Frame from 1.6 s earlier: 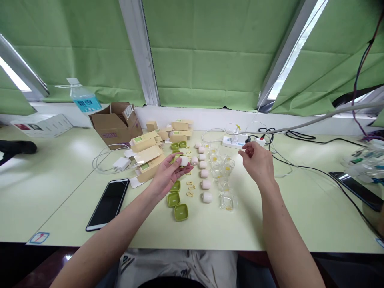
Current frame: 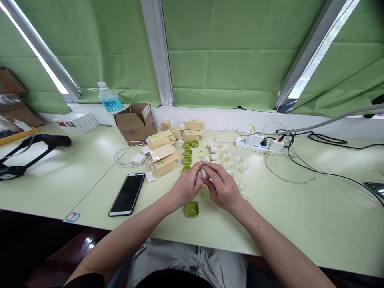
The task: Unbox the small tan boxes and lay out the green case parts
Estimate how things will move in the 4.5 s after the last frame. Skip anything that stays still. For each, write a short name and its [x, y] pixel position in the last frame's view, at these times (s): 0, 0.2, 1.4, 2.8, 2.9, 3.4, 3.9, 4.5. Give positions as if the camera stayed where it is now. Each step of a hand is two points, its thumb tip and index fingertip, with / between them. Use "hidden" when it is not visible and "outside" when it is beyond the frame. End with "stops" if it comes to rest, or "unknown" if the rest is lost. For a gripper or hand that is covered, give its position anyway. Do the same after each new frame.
green square case lid: [200, 173] [200, 173] [187, 152] [188, 153] [188, 153] [187, 152] [187, 152] [196, 159]
pale pink rounded insert: [205, 173] [205, 172] [204, 151] hidden hidden hidden hidden [206, 151]
left hand: [205, 174]/[209, 164] [206, 173]/[209, 164] [194, 155]/[189, 147] [194, 156]/[190, 147] [194, 156]/[189, 147] [194, 155]/[189, 147] [194, 155]/[188, 147] [201, 164]/[200, 154]
right hand: [207, 178]/[201, 165] [208, 176]/[203, 164] [201, 148]/[206, 146] [198, 151]/[200, 148] [198, 151]/[200, 149] [207, 143]/[203, 145] [201, 148]/[199, 147] [214, 156]/[210, 157]

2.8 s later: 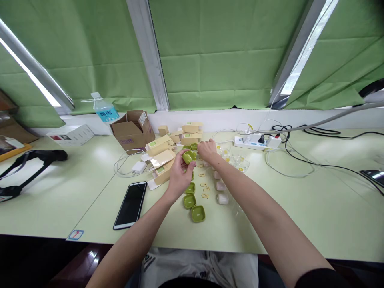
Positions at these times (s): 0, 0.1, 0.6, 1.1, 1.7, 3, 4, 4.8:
green square case lid: [189, 158] [189, 158] [188, 157] [188, 157] [199, 163] [186, 157] [187, 149] [198, 160]
small gold ring: hidden hidden hidden hidden [210, 162] [202, 175] hidden hidden
left hand: [195, 160]/[190, 151] [195, 160]/[189, 151] [195, 159]/[189, 151] [195, 159]/[189, 151] [203, 169]/[201, 157] [193, 161]/[187, 151] [188, 154]/[188, 144] [196, 163]/[197, 159]
right hand: [198, 153]/[199, 150] [198, 154]/[199, 152] [207, 145]/[203, 148] [201, 150]/[199, 149] [216, 159]/[211, 160] [211, 176]/[209, 180] [246, 166]/[243, 166] [246, 166]/[243, 166]

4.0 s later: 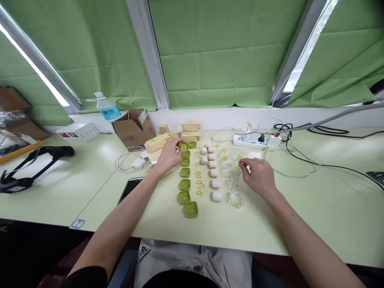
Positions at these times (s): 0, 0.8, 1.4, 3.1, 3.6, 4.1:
green square case lid: [183, 146] [195, 158] [194, 158] stops
small tan box: [164, 128] [164, 128] [164, 128] hidden [168, 107] [205, 160]
left hand: [184, 151]/[185, 142] [194, 161]/[195, 157] [190, 160]/[191, 157] unknown
right hand: [242, 164]/[240, 164] [242, 164]/[240, 164] [242, 164]/[240, 165] [242, 163]/[240, 166] [242, 162]/[240, 164] [198, 175]/[208, 147]

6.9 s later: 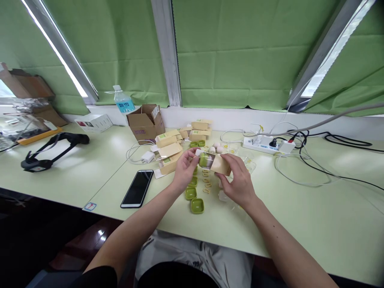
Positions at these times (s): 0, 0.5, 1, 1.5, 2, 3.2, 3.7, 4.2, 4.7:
small tan box: [221, 165] [229, 160] [229, 159] [229, 159] [228, 159] [227, 159] [222, 158] [222, 153] [225, 159]
green square case lid with gold ring: [203, 160] [182, 152] [180, 168] [173, 185] [173, 189] stops
green square case tray: [197, 206] [197, 206] [197, 206] [197, 206] [197, 206] [181, 179] [181, 172] stops
clear plastic cup: [211, 162] [211, 195] stops
left hand: [200, 156]/[197, 161] [180, 146]/[176, 151] [181, 164]/[175, 168] [173, 185]/[172, 186] [168, 192]/[165, 176] [174, 187]/[181, 187] [178, 172]/[181, 175] [220, 170]/[219, 144] [220, 168]/[220, 151]
right hand: [218, 172]/[220, 155] [224, 165]/[231, 153] [225, 163]/[233, 151] [224, 164]/[232, 151] [222, 164]/[231, 151] [222, 166]/[230, 152] [220, 167]/[229, 154] [229, 159]/[224, 153] [230, 160]/[221, 154]

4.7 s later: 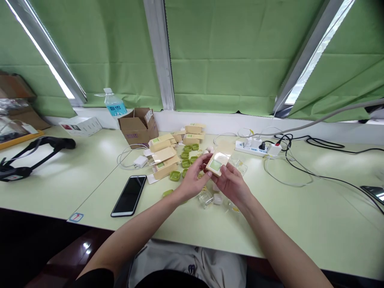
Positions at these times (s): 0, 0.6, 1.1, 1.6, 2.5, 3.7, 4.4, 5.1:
small tan box: [218, 163] [218, 159] [220, 157] [223, 159] [221, 162] [177, 131] [178, 137] [176, 137]
left hand: [213, 171]/[214, 155] [208, 182]/[208, 160] [208, 170]/[203, 159] [209, 177]/[219, 167] [212, 169]/[208, 173] [177, 136]/[172, 133] [174, 143]/[173, 139] [171, 204]/[172, 191]
right hand: [223, 164]/[214, 158] [216, 171]/[217, 161] [222, 163]/[220, 160] [225, 160]/[223, 160] [219, 165]/[217, 161] [217, 165]/[214, 163] [220, 164]/[219, 162] [205, 209]/[202, 196]

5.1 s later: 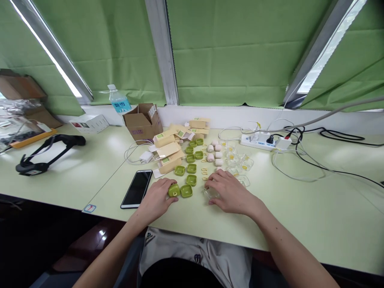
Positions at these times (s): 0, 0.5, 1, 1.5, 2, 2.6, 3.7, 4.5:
green square case lid with gold ring: [173, 190] [166, 179] [196, 160] [206, 169] [208, 166] [208, 168] [192, 149] [199, 154]
clear plastic cup: [211, 194] [201, 194] [203, 196] stops
pale pink rounded insert: hidden hidden [202, 161] [211, 170] [215, 168] [214, 168] [212, 169] [210, 171]
left hand: [176, 197]/[178, 185] [172, 183]/[170, 172] [198, 155]/[204, 160] [211, 155]/[213, 169] [214, 165]/[217, 154] [210, 164]/[216, 162] [199, 153]/[194, 142] [206, 161]/[203, 148]
right hand: [210, 203]/[207, 191] [209, 203]/[195, 198] [220, 169]/[215, 159] [217, 173]/[210, 166] [216, 172]/[211, 161] [214, 172]/[210, 161] [216, 169]/[208, 169] [229, 162]/[221, 160]

